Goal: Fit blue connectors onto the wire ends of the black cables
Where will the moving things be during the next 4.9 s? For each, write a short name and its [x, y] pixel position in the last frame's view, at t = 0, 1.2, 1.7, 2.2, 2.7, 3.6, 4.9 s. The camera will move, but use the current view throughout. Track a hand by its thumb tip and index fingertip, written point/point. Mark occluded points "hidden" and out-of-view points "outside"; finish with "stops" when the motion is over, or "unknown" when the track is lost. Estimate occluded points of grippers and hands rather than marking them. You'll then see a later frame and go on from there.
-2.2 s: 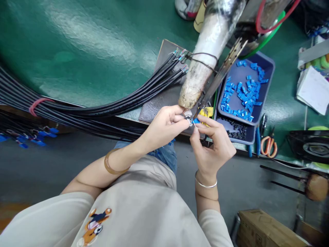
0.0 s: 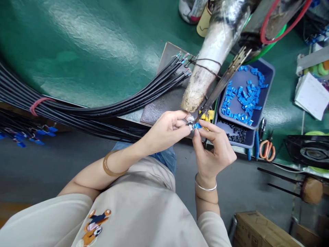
black cable: [177, 126] [176, 128] [172, 135] [172, 137] [172, 146] [170, 133] [169, 141]
blue connector: [197, 126] [197, 128] [201, 142] [200, 136] [199, 139] [194, 139] [192, 139]
left hand: [193, 128]/[191, 130] [193, 129]/[188, 132] [191, 144]/[186, 143] [188, 139]/[186, 141] [187, 144]/[188, 146] [188, 138]/[180, 136] [188, 141]/[185, 140]
right hand: [195, 132]/[197, 133] [196, 132]/[197, 135] [204, 136]/[207, 140] [217, 140]/[213, 140] [191, 143]/[193, 143] [200, 141]/[198, 140] [191, 143]/[191, 148]

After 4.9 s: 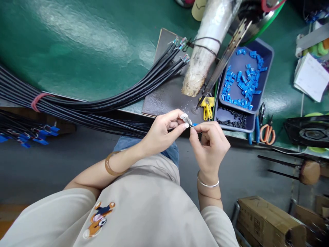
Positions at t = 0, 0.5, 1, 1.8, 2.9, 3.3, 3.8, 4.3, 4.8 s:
black cable: [172, 128] [171, 127] [175, 127] [172, 127] [174, 123] [174, 125] [173, 129] [173, 120] [174, 124]
blue connector: [194, 125] [197, 127] [198, 125] [198, 123] [194, 127] [193, 129] [193, 142] [197, 127] [197, 119]
left hand: [191, 126]/[187, 127] [193, 129]/[188, 127] [191, 129]/[191, 129] [190, 127]/[188, 127] [191, 126]/[186, 127] [191, 131]/[185, 130] [194, 142]/[182, 137] [191, 124]/[186, 123] [193, 124]/[187, 123]
right hand: [193, 129]/[194, 133] [199, 126]/[197, 128] [201, 121]/[198, 125] [195, 127]/[195, 127] [200, 128]/[195, 125] [196, 131]/[193, 127] [189, 135]/[191, 138] [227, 132]/[231, 125] [197, 126]/[199, 123]

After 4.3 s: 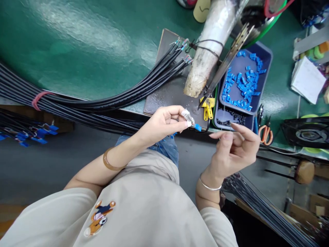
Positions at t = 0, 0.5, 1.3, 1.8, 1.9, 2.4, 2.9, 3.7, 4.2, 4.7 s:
black cable: [175, 120] [175, 124] [177, 119] [179, 116] [179, 115] [179, 116] [179, 115] [175, 121] stops
blue connector: [198, 128] [198, 119] [198, 113] [199, 108] [199, 108] [199, 109] [201, 109] [201, 121] stops
left hand: [193, 124]/[187, 124] [194, 124]/[188, 123] [192, 117]/[189, 118] [194, 112]/[189, 114] [195, 112]/[190, 114] [194, 113]/[188, 114] [195, 113]/[190, 115] [195, 125]/[191, 126] [191, 125]/[188, 125] [193, 122]/[189, 126]
right hand: [227, 132]/[232, 126] [198, 126]/[200, 123] [197, 120]/[198, 117] [198, 117]/[201, 119] [198, 116]/[201, 118] [198, 117]/[200, 119] [198, 116]/[201, 117] [206, 122]/[206, 120] [196, 131]/[193, 126] [219, 129]/[222, 120]

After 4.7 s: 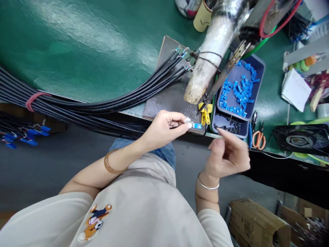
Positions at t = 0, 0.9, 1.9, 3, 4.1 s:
black cable: [174, 126] [178, 117] [179, 119] [173, 136] [152, 145]
blue connector: [197, 126] [199, 115] [198, 117] [196, 134] [173, 144]
thin solder wire: hidden [199, 120] hidden [218, 128] [246, 103]
left hand: [192, 128]/[188, 131] [194, 118]/[191, 120] [194, 119]/[193, 121] [188, 137]/[189, 138] [163, 136]/[163, 127]
right hand: [217, 135]/[221, 127] [198, 124]/[200, 126] [198, 124]/[200, 127] [221, 129]/[225, 131] [250, 132]/[254, 124]

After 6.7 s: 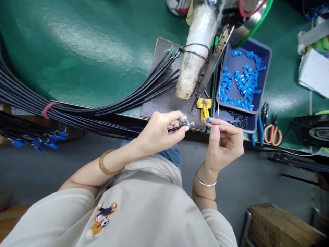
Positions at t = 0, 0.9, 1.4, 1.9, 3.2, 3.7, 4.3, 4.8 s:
black cable: [174, 128] [157, 138] [171, 130] [172, 129] [170, 121] [173, 117] [173, 115] [172, 115]
blue connector: [208, 121] [195, 131] [188, 124] [189, 123] [196, 120] [194, 113] [196, 109] [194, 110]
left hand: [184, 127]/[183, 130] [172, 132]/[167, 134] [187, 133]/[183, 133] [187, 131]/[183, 134] [189, 124]/[182, 126] [188, 116]/[186, 121] [188, 112]/[186, 118] [187, 112]/[184, 120]
right hand: [214, 127]/[214, 128] [197, 137]/[195, 136] [191, 130]/[189, 128] [191, 130]/[191, 128] [198, 130]/[197, 128] [192, 126]/[192, 129] [193, 123]/[191, 124] [192, 123]/[190, 127]

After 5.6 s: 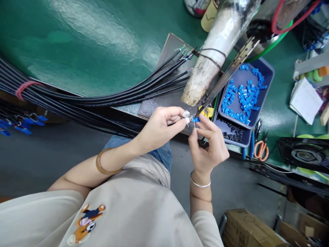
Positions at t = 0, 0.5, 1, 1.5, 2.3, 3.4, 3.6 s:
black cable: [174, 121] [174, 120] [175, 120] [175, 118] [173, 121] [166, 129] [167, 130]
blue connector: [196, 119] [196, 120] [197, 120] [198, 120] [195, 121] [191, 134] [193, 137]
left hand: [190, 121]/[188, 127] [190, 120]/[188, 127] [191, 121]/[188, 125] [192, 119]/[189, 124] [191, 122]/[187, 126] [185, 134]/[176, 138] [185, 136]/[177, 138]
right hand: [194, 131]/[194, 132] [195, 131]/[195, 132] [194, 129]/[195, 129] [195, 130]/[195, 130] [192, 130]/[194, 132] [197, 132]/[199, 134] [214, 136]/[214, 135]

